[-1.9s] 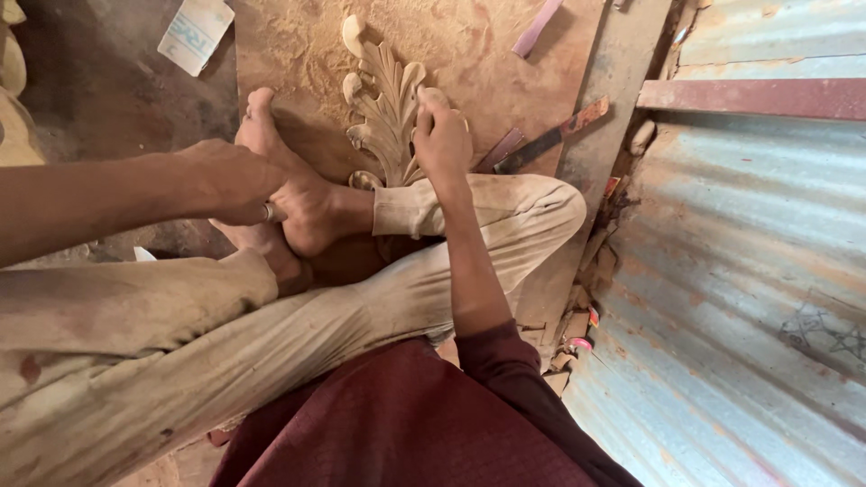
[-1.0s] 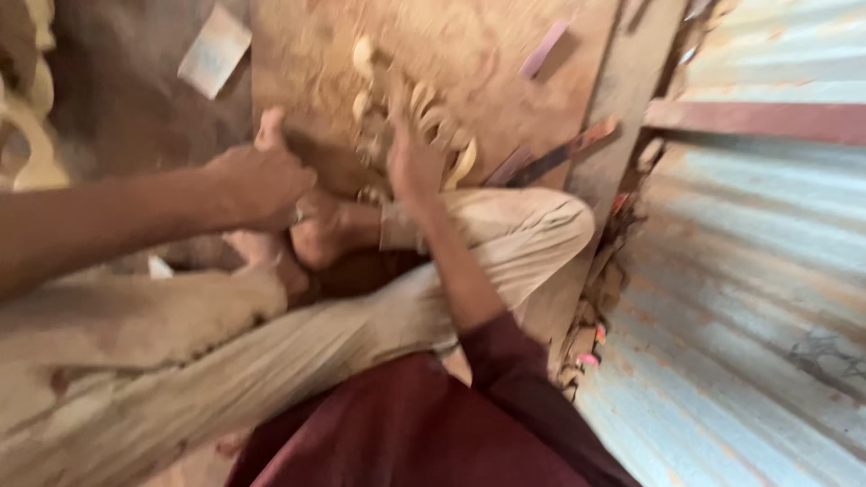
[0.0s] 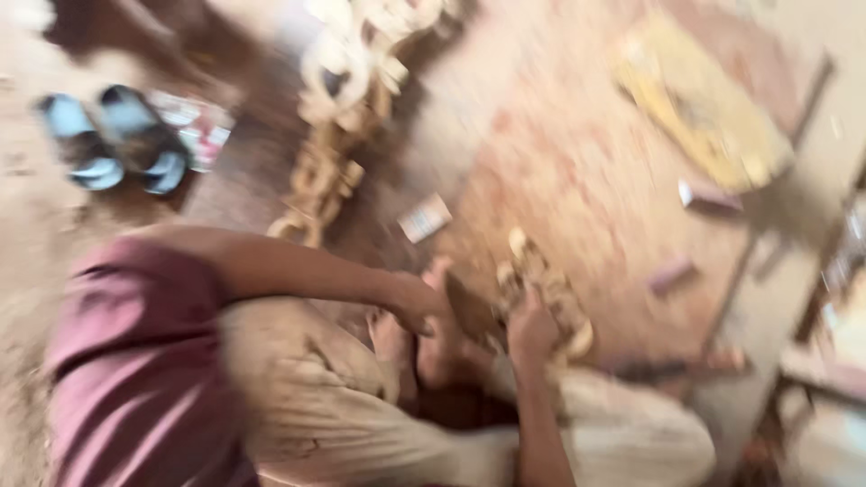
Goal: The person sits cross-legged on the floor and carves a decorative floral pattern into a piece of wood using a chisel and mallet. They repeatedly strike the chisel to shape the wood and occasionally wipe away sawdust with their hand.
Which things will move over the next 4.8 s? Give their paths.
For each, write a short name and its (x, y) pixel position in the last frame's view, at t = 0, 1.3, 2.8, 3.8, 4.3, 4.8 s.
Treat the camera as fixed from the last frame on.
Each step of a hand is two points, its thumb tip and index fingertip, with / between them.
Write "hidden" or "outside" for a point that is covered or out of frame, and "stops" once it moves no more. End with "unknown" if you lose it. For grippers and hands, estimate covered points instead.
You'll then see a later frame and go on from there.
left hand: (428, 332)/(427, 331) (442, 326)/(436, 318) (418, 340)/(411, 323) (441, 329)/(441, 312) unknown
right hand: (525, 283)/(529, 256) (521, 289)/(528, 263) (521, 298)/(531, 269) (518, 256)/(526, 241) unknown

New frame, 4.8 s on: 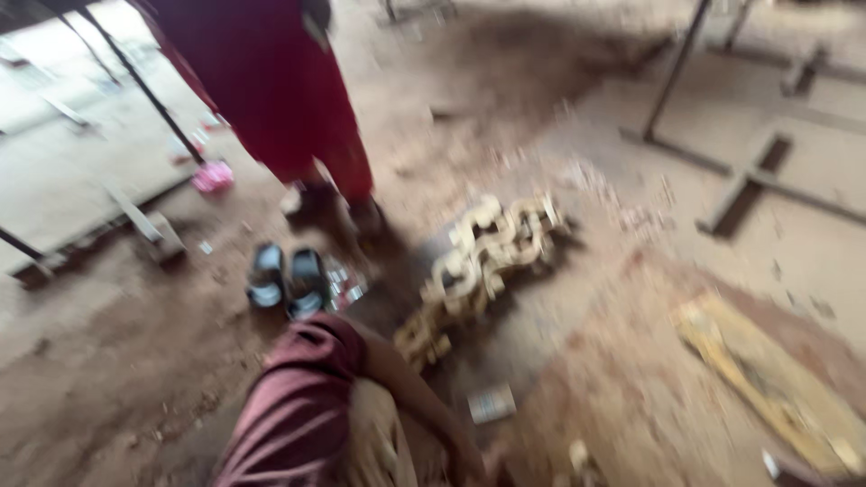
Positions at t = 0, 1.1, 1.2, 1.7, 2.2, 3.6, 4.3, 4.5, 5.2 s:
small folded piece of sandpaper: hidden outside outside outside outside outside (579, 476) (581, 467) (586, 469)
right hand: (572, 424)/(575, 433) outside outside outside outside outside outside/(578, 463) (572, 485)/(580, 449) (586, 486)/(590, 463)

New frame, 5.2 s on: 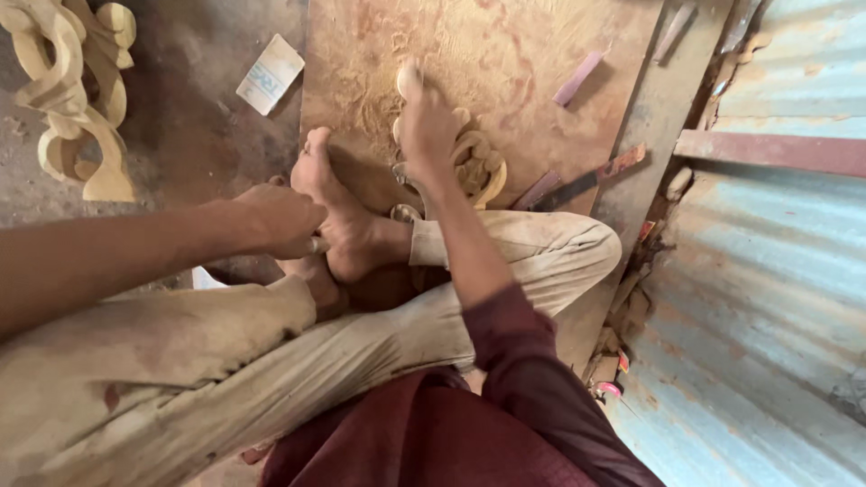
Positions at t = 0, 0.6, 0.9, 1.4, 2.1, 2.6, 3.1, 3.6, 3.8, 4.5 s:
small folded piece of sandpaper: (413, 76) (412, 94) (407, 75) (424, 112) (452, 179) (458, 123) stops
left hand: (319, 250)/(297, 238) (316, 238)/(297, 219) (315, 243)/(295, 222) (298, 224)/(287, 201) (454, 144)/(453, 130) (395, 59)/(399, 53) (389, 83)/(409, 70) (385, 87)/(396, 62) (390, 128)/(402, 98) (393, 85)/(403, 58)
right hand: (418, 96)/(415, 66) (411, 103)/(402, 79) (409, 122)/(403, 91) (427, 131)/(417, 103) (424, 187)/(444, 150) (457, 103)/(492, 77) (456, 109)/(478, 88) stops

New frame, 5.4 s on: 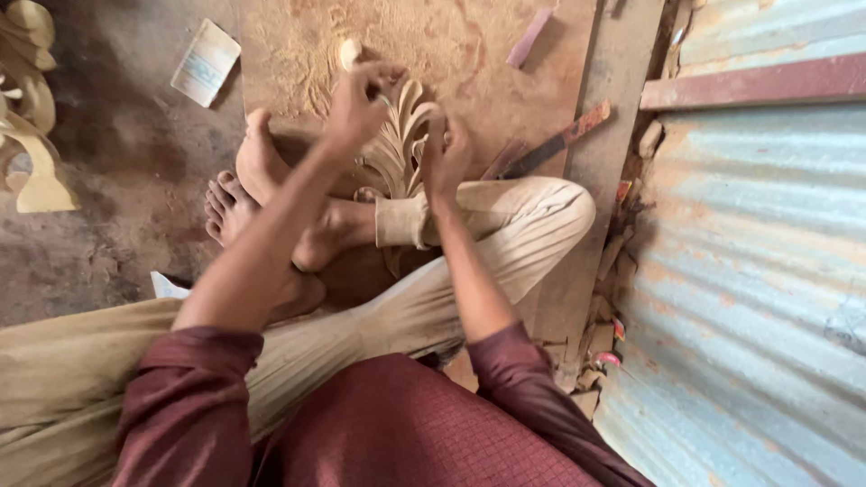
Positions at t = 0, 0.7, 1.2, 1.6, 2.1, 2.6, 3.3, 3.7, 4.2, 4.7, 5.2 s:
small folded piece of sandpaper: (438, 129) (434, 125) (431, 122) (427, 133) (390, 105) (388, 111) (391, 105) (387, 88) (396, 110) (387, 87) (391, 102)
left hand: (395, 100)/(404, 88) (398, 163)/(406, 121) (387, 138)/(398, 61) (364, 107)/(357, 86) (363, 109)/(347, 51) (357, 110)/(345, 51) (358, 106)/(344, 48) (360, 105)/(346, 46) (361, 108)/(347, 48) (265, 128)/(251, 78) (294, 256)/(294, 233)
right hand: (430, 105)/(424, 99) (426, 137)/(427, 114) (427, 127)/(428, 108) (416, 133)/(424, 120) (386, 101)/(397, 109) (381, 89)/(392, 106) (383, 87)/(395, 101) (383, 85)/(393, 101) (388, 76)/(399, 96) (379, 86)/(389, 104) (380, 81)/(391, 102)

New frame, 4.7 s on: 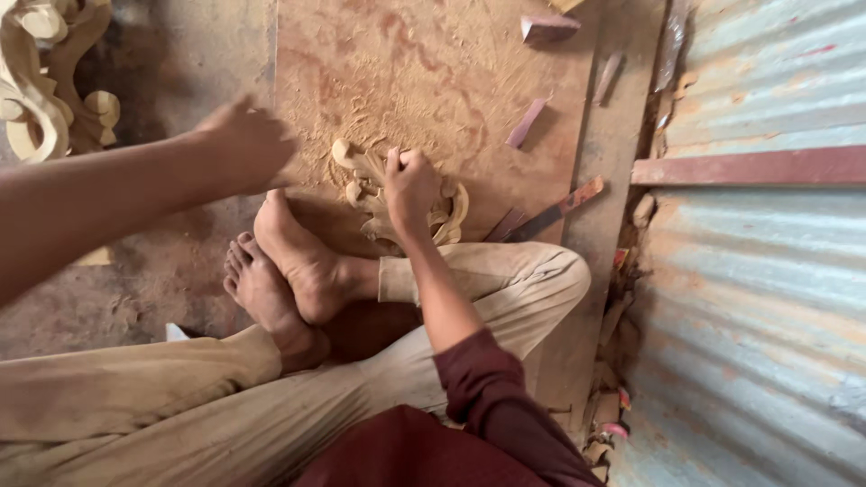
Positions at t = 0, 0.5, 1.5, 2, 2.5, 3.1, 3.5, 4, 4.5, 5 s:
left hand: (286, 195)/(278, 152) (302, 312)/(304, 290) (289, 299)/(274, 278) (285, 297)/(273, 274) (287, 298)/(276, 276) (282, 292)/(270, 271) (285, 293)/(272, 275) (280, 294)/(268, 275) (279, 291)/(266, 271) (272, 290)/(263, 271)

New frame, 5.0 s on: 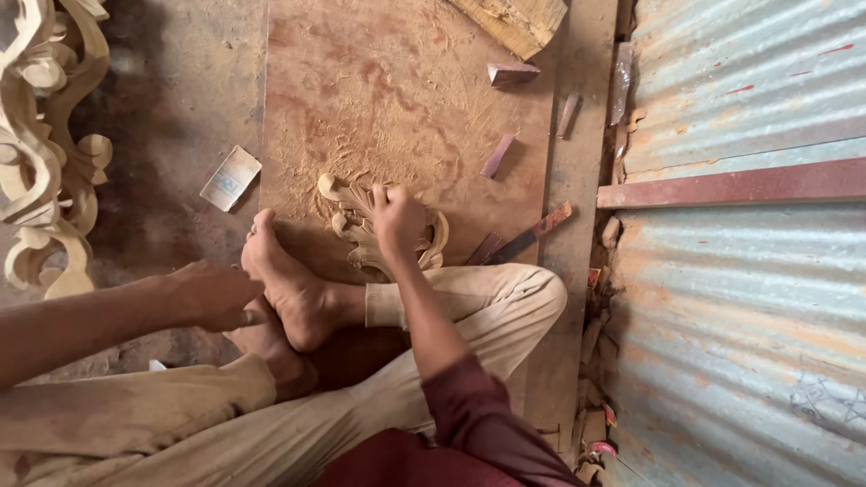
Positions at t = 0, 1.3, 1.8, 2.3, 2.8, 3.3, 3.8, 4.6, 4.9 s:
small carved floral wood piece: (375, 230) (375, 230) (375, 230) (375, 230) (383, 230) (387, 227) (380, 146) (385, 162) (380, 154)
small folded piece of sandpaper: (383, 193) (391, 202) (385, 203) (392, 231) (442, 261) (438, 268) (445, 197) (424, 237) (419, 241)
right hand: (374, 180)/(386, 205) (385, 194)/(389, 188) (386, 220)/(381, 185) (397, 240)/(389, 232) (435, 262)/(439, 242) (431, 270)/(443, 248) (392, 236)/(446, 180) (399, 231)/(400, 248) (401, 234)/(406, 238)

